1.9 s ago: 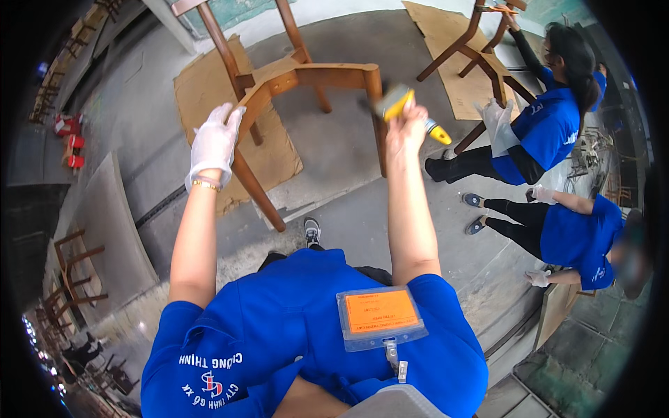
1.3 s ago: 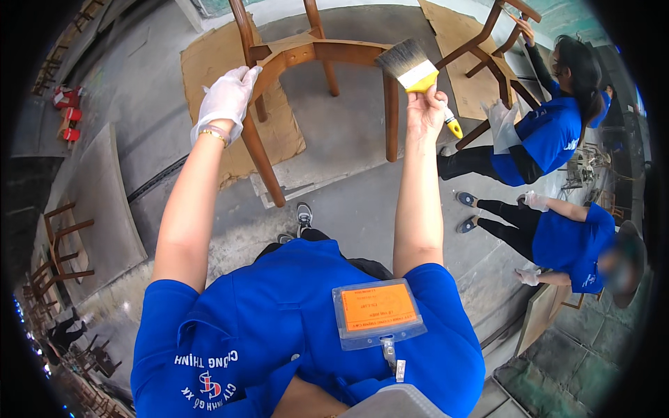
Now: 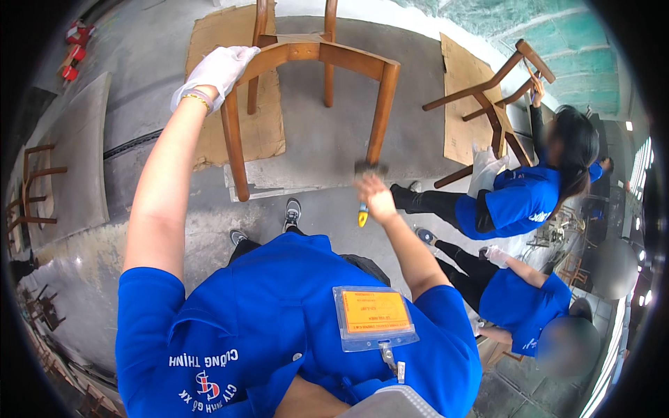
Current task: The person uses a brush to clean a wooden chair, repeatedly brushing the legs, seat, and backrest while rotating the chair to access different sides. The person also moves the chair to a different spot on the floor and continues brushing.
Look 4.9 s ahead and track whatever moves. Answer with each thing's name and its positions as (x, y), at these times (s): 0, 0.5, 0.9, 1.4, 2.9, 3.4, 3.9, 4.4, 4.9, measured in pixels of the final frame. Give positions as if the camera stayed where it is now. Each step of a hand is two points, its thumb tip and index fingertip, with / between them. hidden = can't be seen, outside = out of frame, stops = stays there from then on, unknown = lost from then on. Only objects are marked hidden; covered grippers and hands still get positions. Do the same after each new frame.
yellow-handled paintbrush: (367, 186) (352, 76) (290, 69) (288, 78) (251, 144) (252, 115) (293, 219) (362, 259) (386, 250)
wooden chair frame: (299, 46) (295, 46) (289, 50) (290, 54) (273, 64) (277, 60) (276, 56) (311, 78) (319, 87)
left hand: (254, 49)/(247, 51) (253, 52)/(246, 58) (245, 52)/(245, 57) (236, 45)/(241, 56) (252, 47)/(263, 70) (253, 52)/(262, 74) (258, 88)/(268, 81) (302, 65)/(303, 80) (298, 72)/(302, 82)
right hand: (366, 200)/(360, 197) (344, 89)/(340, 91) (284, 79)/(287, 86) (280, 93)/(287, 98) (260, 157)/(261, 159) (254, 135)/(252, 133) (298, 230)/(296, 232) (360, 263)/(360, 262) (384, 254)/(383, 252)

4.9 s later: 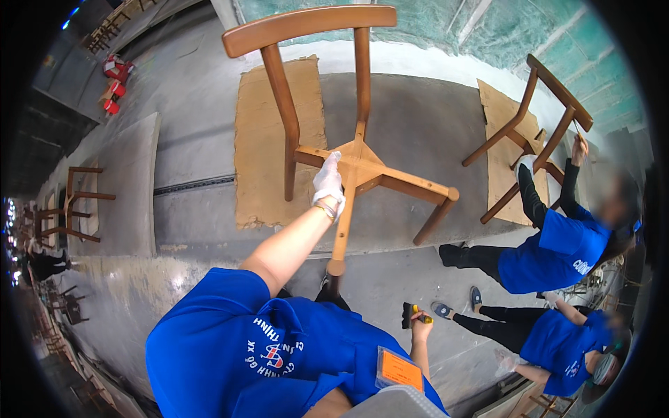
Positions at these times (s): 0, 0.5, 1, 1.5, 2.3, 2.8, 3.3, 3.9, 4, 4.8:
yellow-handled paintbrush: (415, 315) (419, 314) (444, 325) (419, 346) (415, 308) (451, 278) (438, 264) (438, 244) (450, 216) (459, 205)
wooden chair frame: (358, 165) (375, 168) (377, 174) (375, 156) (366, 155) (359, 163) (359, 147) stops
left hand: (337, 151)/(341, 158) (363, 172)/(368, 172) (366, 181)/(371, 178) (366, 161)/(365, 155) (333, 200)/(310, 196) (325, 190)/(311, 191) (321, 164)/(318, 163) (316, 162)/(312, 157) (315, 160)/(311, 155) (323, 163)/(316, 163)
right hand: (413, 319)/(412, 317) (417, 320)/(415, 317) (439, 331)/(441, 331) (416, 351)/(417, 348) (410, 313)/(411, 312) (449, 278)/(453, 279) (441, 253)/(445, 255) (438, 238)/(443, 239) (445, 211)/(446, 217) (448, 209)/(446, 221)

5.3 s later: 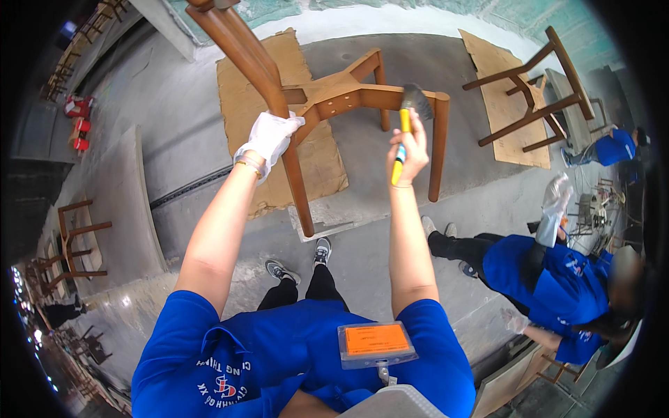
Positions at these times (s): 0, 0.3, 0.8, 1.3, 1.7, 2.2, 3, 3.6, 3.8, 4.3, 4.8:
yellow-handled paintbrush: (407, 125) (342, 125) (331, 131) (315, 162) (308, 228) (311, 220) (430, 299) (421, 313) (419, 318) (386, 258) (240, 219)
wooden chair frame: (332, 94) (330, 90) (328, 93) (324, 95) (321, 98) (326, 97) (360, 93) (382, 102) (377, 91) (353, 101) (353, 101)
left hand: (303, 121)/(295, 131) (308, 121)/(296, 134) (278, 95)/(284, 115) (284, 85)/(294, 97) (285, 89)/(291, 92) (278, 96)/(299, 98) (352, 124)/(348, 125) (389, 151)/(380, 138) (381, 139)/(375, 129) (292, 211)/(294, 209) (188, 352)/(190, 352)
right hand: (398, 131)/(397, 141) (336, 136)/(343, 144) (323, 144)/(332, 156) (318, 180)/(324, 183) (314, 235)/(314, 235) (308, 229)/(312, 229) (423, 302)/(421, 309) (414, 318)/(415, 322) (412, 322)/(412, 324) (381, 265)/(382, 270) (240, 213)/(242, 206)

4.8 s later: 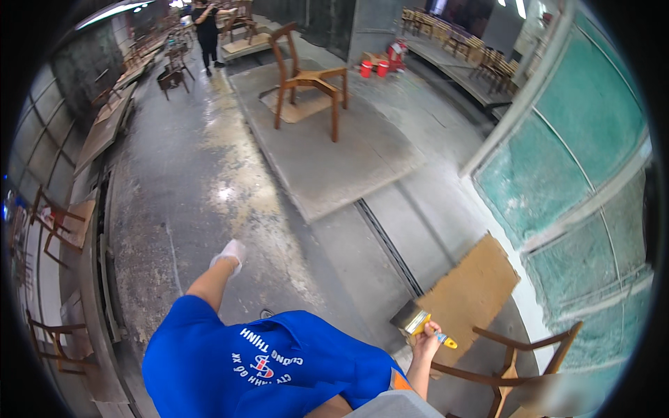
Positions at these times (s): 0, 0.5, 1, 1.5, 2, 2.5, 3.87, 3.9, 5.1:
yellow-handled paintbrush: (421, 325) (315, 214) (276, 134) (297, 125) (241, 147) (242, 140) (226, 150) (226, 151) (282, 79)
wooden chair frame: (307, 80) (307, 80) (307, 80) (307, 80) (307, 80) (307, 80) (307, 80) (307, 80) (321, 92)
left hand: (240, 258)/(238, 258) (209, 286)/(210, 285) (203, 212)/(203, 213) (193, 168)/(196, 168) (210, 115)/(213, 117) (227, 107)/(226, 113) (219, 106)/(218, 107) (220, 106)/(219, 107) (314, 67)/(317, 68)
right hand: (426, 325)/(431, 325) (334, 207)/(325, 203) (286, 125)/(281, 129) (288, 124)/(288, 125) (234, 144)/(236, 149) (232, 133)/(232, 148) (216, 143)/(212, 157) (216, 144)/(213, 159) (283, 72)/(293, 76)

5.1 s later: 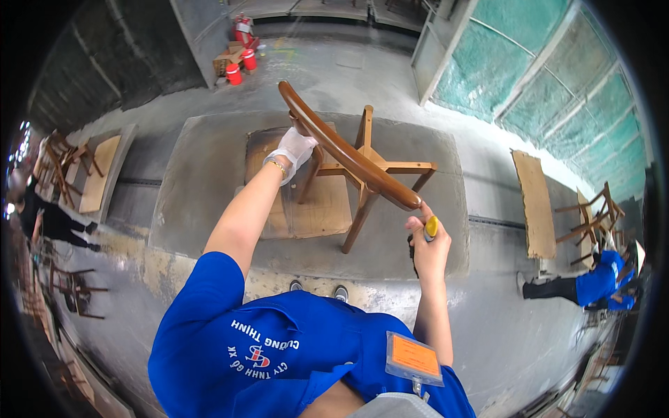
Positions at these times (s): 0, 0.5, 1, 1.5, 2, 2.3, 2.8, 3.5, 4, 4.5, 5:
yellow-handled paintbrush: (426, 234) (458, 208) (464, 195) (443, 194) (418, 191) (433, 191) (407, 217) (398, 210) (397, 230) (426, 218) (420, 194)
wooden chair frame: (364, 167) (348, 165) (351, 164) (351, 164) (351, 164) (351, 164) (351, 164) (348, 166) (346, 162) (362, 161) (362, 144)
left hand: (321, 139)/(318, 134) (321, 159)/(314, 154) (283, 205)/(270, 185) (245, 259)/(239, 256) (257, 254)/(254, 247) (248, 262)/(247, 257) (246, 251)/(243, 249) (307, 193)/(299, 168) (319, 179)/(315, 173) (333, 156)/(329, 166) (336, 124)/(327, 136)
right hand: (406, 219)/(415, 207) (448, 191)/(454, 191) (472, 196)/(477, 191) (439, 180)/(442, 174) (408, 182)/(414, 177) (444, 192)/(440, 183) (432, 212)/(424, 213) (416, 209)/(408, 212) (411, 224)/(405, 227) (443, 230)/(434, 229) (432, 206)/(424, 205)

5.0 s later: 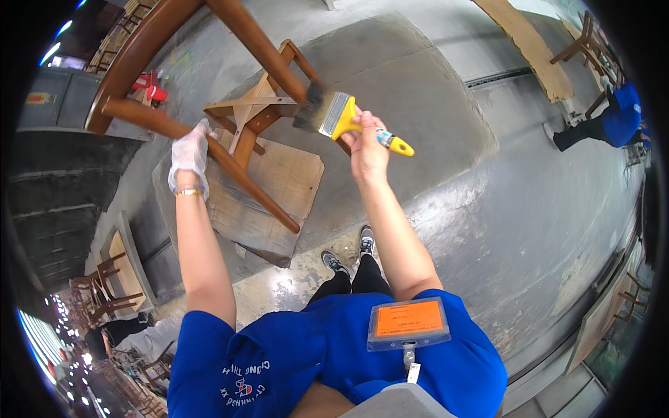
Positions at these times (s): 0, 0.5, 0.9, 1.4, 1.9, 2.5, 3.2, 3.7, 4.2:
yellow-handled paintbrush: (345, 118) (300, 48) (376, 183) (370, 160) (272, 187) (243, 163) (291, 217) (288, 221) (294, 201)
wooden chair frame: (257, 108) (255, 92) (261, 81) (262, 77) (256, 81) (261, 76) (276, 74) (272, 64) (275, 63)
left hand: (205, 125)/(210, 138) (202, 99)/(206, 109) (206, 78)/(214, 83) (203, 71)/(215, 79) (165, 50)/(188, 59) (139, 39)/(164, 31) (181, 25)/(195, 29) (232, 69)/(240, 79) (230, 75)/(237, 83)
right hand: (368, 124)/(360, 127) (321, 46)/(316, 41) (375, 178)/(363, 178) (380, 171)/(368, 169) (278, 197)/(265, 194) (248, 169)/(242, 172) (297, 216)/(295, 218) (297, 228)/(298, 229) (304, 206)/(300, 211)

